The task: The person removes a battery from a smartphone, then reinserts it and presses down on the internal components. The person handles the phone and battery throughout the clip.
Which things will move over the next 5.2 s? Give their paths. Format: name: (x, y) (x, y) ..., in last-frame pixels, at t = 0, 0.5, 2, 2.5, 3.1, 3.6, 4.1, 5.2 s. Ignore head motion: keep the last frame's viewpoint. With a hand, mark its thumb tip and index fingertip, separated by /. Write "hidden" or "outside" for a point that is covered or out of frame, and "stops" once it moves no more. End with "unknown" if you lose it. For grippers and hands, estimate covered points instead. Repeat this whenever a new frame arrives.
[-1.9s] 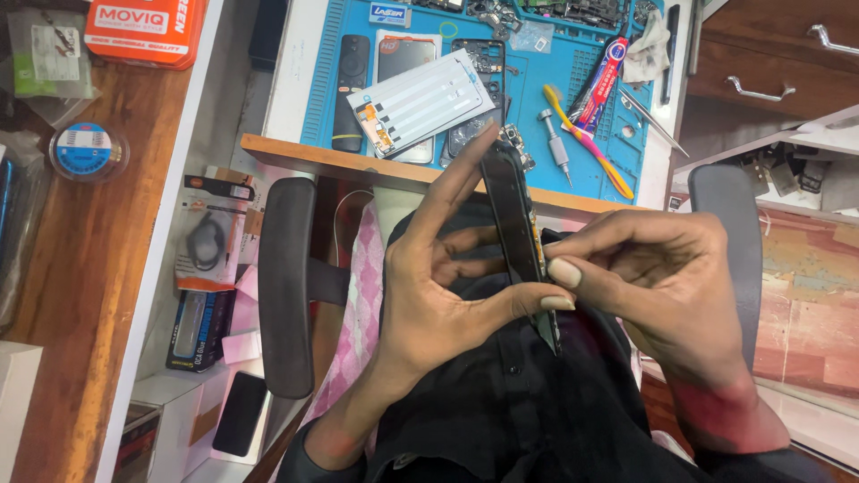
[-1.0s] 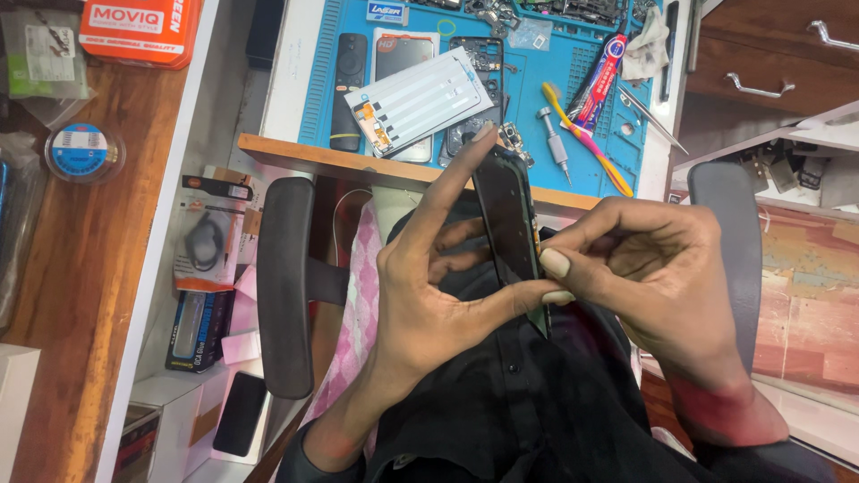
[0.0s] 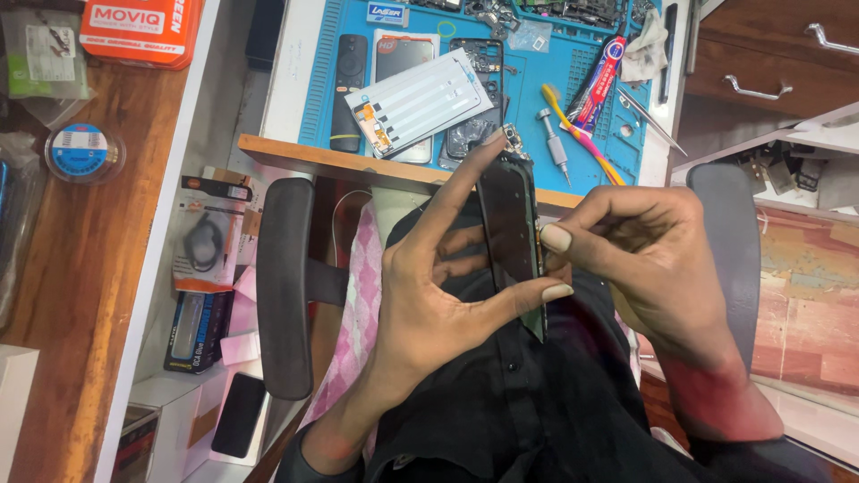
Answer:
opened smartphone with battery: (511, 241) (514, 240) (524, 255) (531, 261) (517, 263) (502, 265) (512, 261) (508, 257)
left hand: (557, 291)/(489, 141) (559, 290)/(495, 138) (556, 314)/(494, 143) (539, 315)/(496, 152) (473, 231)/(521, 169) (474, 225)/(511, 159) (478, 227)/(518, 166) (494, 235)/(527, 171)
right hand: (556, 236)/(556, 244) (556, 235)/(557, 244) (560, 259)/(565, 224) (549, 266)/(553, 227) (527, 253)/(540, 214) (524, 263)/(513, 219) (532, 259)/(538, 214) (534, 253)/(540, 220)

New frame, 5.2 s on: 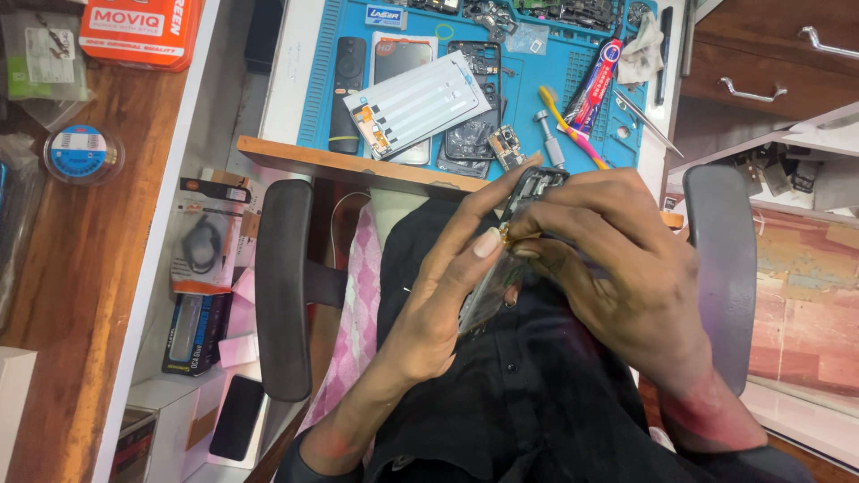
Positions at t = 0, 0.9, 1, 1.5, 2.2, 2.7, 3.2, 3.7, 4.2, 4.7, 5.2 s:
opened smartphone with battery: (503, 258) (428, 230) (391, 216) (411, 216) (483, 244) (495, 247) stops
phone motherboard with cameras: (506, 148) (506, 148) (506, 148) (513, 146) hidden hidden hidden (577, 154) hidden hidden (551, 159)
left hand: (489, 236)/(521, 173) (358, 201)/(398, 129) (318, 201)/(342, 123) (331, 203)/(362, 115) (464, 232)/(461, 140) (511, 258)/(479, 156) (521, 259)/(481, 155) (529, 262)/(487, 157) (532, 258)/(492, 162) (521, 246)/(486, 160) (520, 245)/(485, 156)
right hand: (529, 253)/(534, 221) (709, 98)/(702, 119) (660, 122)/(677, 118) (508, 175)/(532, 152) (632, 151)/(648, 119) (571, 181)/(575, 156) (559, 189)/(560, 162) (553, 181)/(562, 154) (567, 175)/(555, 160) (565, 178)/(554, 158) (553, 180)/(555, 153)

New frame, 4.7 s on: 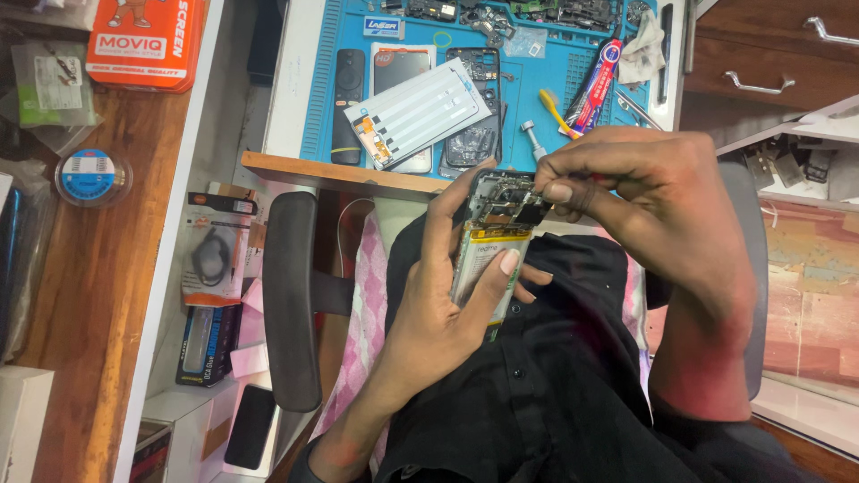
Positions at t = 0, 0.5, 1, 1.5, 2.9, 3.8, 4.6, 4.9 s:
opened smartphone with battery: (493, 252) (491, 254) (492, 258) (489, 268) (504, 286) (500, 285) (495, 287) (482, 289)
phone motherboard with cameras: (510, 201) (494, 204) (491, 202) (479, 212) (506, 230) (504, 231) (504, 251) (481, 235)
left hand: (512, 255)/(476, 170) (511, 255)/(475, 166) (501, 254)/(474, 171) (479, 236)/(481, 185) (469, 244)/(477, 210) (512, 265)/(467, 206) (517, 265)/(471, 223) (494, 254)/(454, 205)
right hand: (555, 185)/(544, 166) (543, 188)/(543, 162) (528, 205)/(519, 172) (528, 211)/(512, 182) (543, 230)/(517, 196) (556, 214)/(514, 197) (551, 231)/(514, 211) (527, 245)/(503, 188)

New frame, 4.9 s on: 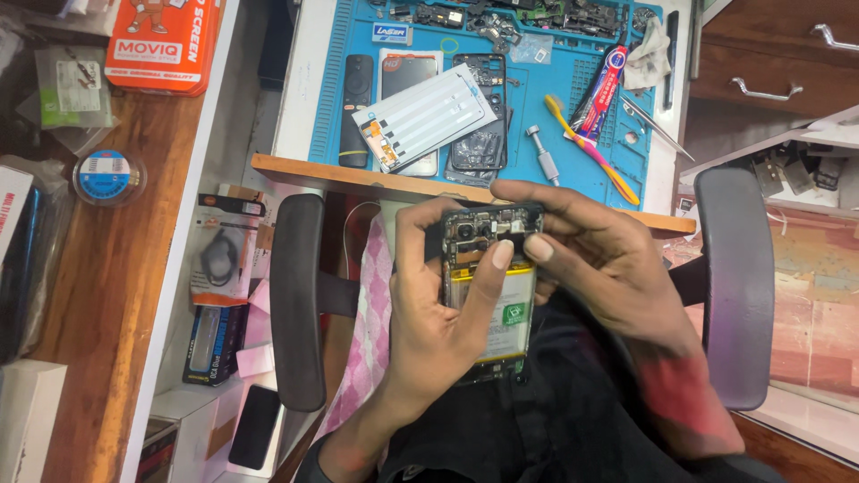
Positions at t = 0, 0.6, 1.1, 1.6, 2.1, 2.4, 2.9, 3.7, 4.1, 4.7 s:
opened smartphone with battery: (489, 291) (501, 282) (511, 284) (517, 279) (490, 273) (482, 269) (500, 270) (491, 268) (501, 263) (518, 255)
phone motherboard with cameras: (491, 235) (505, 223) (518, 232) (521, 229) (486, 209) (474, 204) (504, 222) (491, 215) (507, 213) (534, 208)
left hand: (501, 256)/(463, 208) (485, 249)/(471, 194) (501, 260)/(488, 209) (506, 261)/(489, 206) (466, 235)/(458, 182) (455, 239)/(448, 187) (486, 262)/(463, 205) (472, 247)/(461, 202) (496, 261)/(476, 193) (524, 280)/(490, 184)
right hand: (534, 249)/(511, 192) (539, 229)/(514, 180) (521, 224)/(518, 196) (513, 226)/(516, 193) (554, 233)/(550, 179) (564, 232)/(569, 180) (519, 256)/(523, 183) (514, 258)/(505, 220) (516, 244)/(510, 201) (528, 240)/(531, 200)

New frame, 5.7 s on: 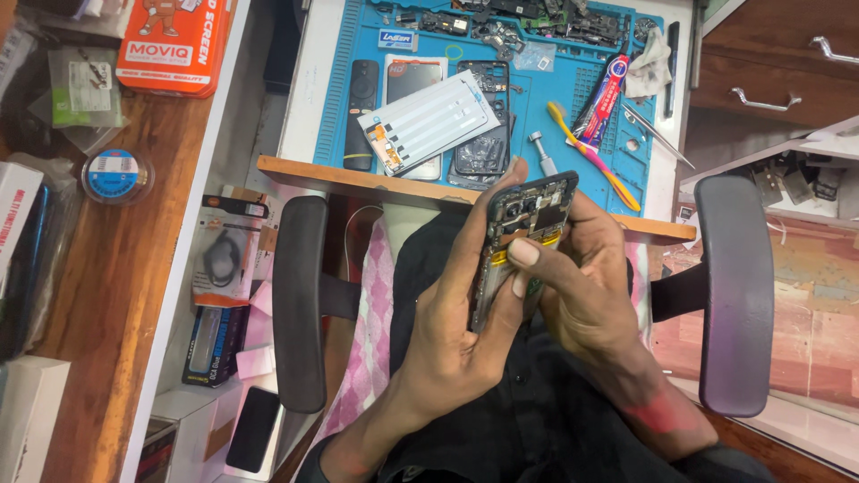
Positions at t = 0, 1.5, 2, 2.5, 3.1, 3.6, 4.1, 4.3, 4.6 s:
opened smartphone with battery: (517, 255) (428, 231) (431, 227) (424, 225) (419, 224) (421, 225) (432, 226) (432, 229) (446, 239)
phone motherboard with cameras: (530, 209) (403, 153) (402, 150) (394, 148) (389, 149) (392, 152) (413, 158) (416, 162) (434, 174)
left hand: (524, 279)/(493, 188) (419, 221)/(385, 141) (424, 220)/(370, 136) (420, 218)/(357, 133) (419, 221)/(347, 127) (424, 226)/(346, 141) (437, 234)/(370, 146) (437, 237)/(378, 152) (449, 246)/(396, 159)
right hand: (519, 245)/(519, 208) (546, 260)/(520, 266) (516, 278)/(505, 242) (513, 282)/(503, 240) (515, 282)/(500, 244) (508, 275)/(507, 249) (510, 262)/(516, 253) (509, 256)/(517, 246) (515, 245)/(522, 230)

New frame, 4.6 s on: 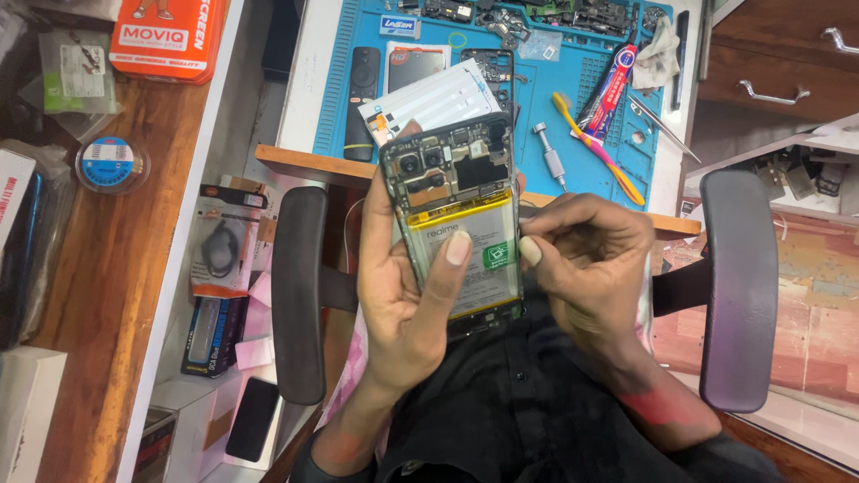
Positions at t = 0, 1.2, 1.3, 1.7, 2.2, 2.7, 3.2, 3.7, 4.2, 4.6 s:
opened smartphone with battery: (456, 231) (475, 241) (474, 238) (476, 243) (459, 254) (460, 248) (459, 251) stops
phone motherboard with cameras: (447, 164) (472, 179) (471, 175) (475, 184) (449, 208) (454, 213) (459, 225) (460, 226) (457, 219) (453, 226)
left hand: (461, 238)/(408, 147) (478, 252)/(439, 161) (477, 257)/(436, 160) (479, 256)/(445, 172) (487, 233)/(451, 191) (491, 234)/(454, 202) (498, 239)/(459, 214) (501, 238)/(464, 210) (497, 233)/(469, 212) (485, 229)/(461, 209)
right hand: (526, 238)/(534, 224) (540, 212)/(547, 174) (542, 210)/(544, 191) (544, 208)/(543, 198) (525, 229)/(519, 207) (517, 219)/(518, 203) (520, 225)/(523, 207) (516, 224)/(517, 202) (517, 225)/(519, 207) (514, 229)/(519, 213)

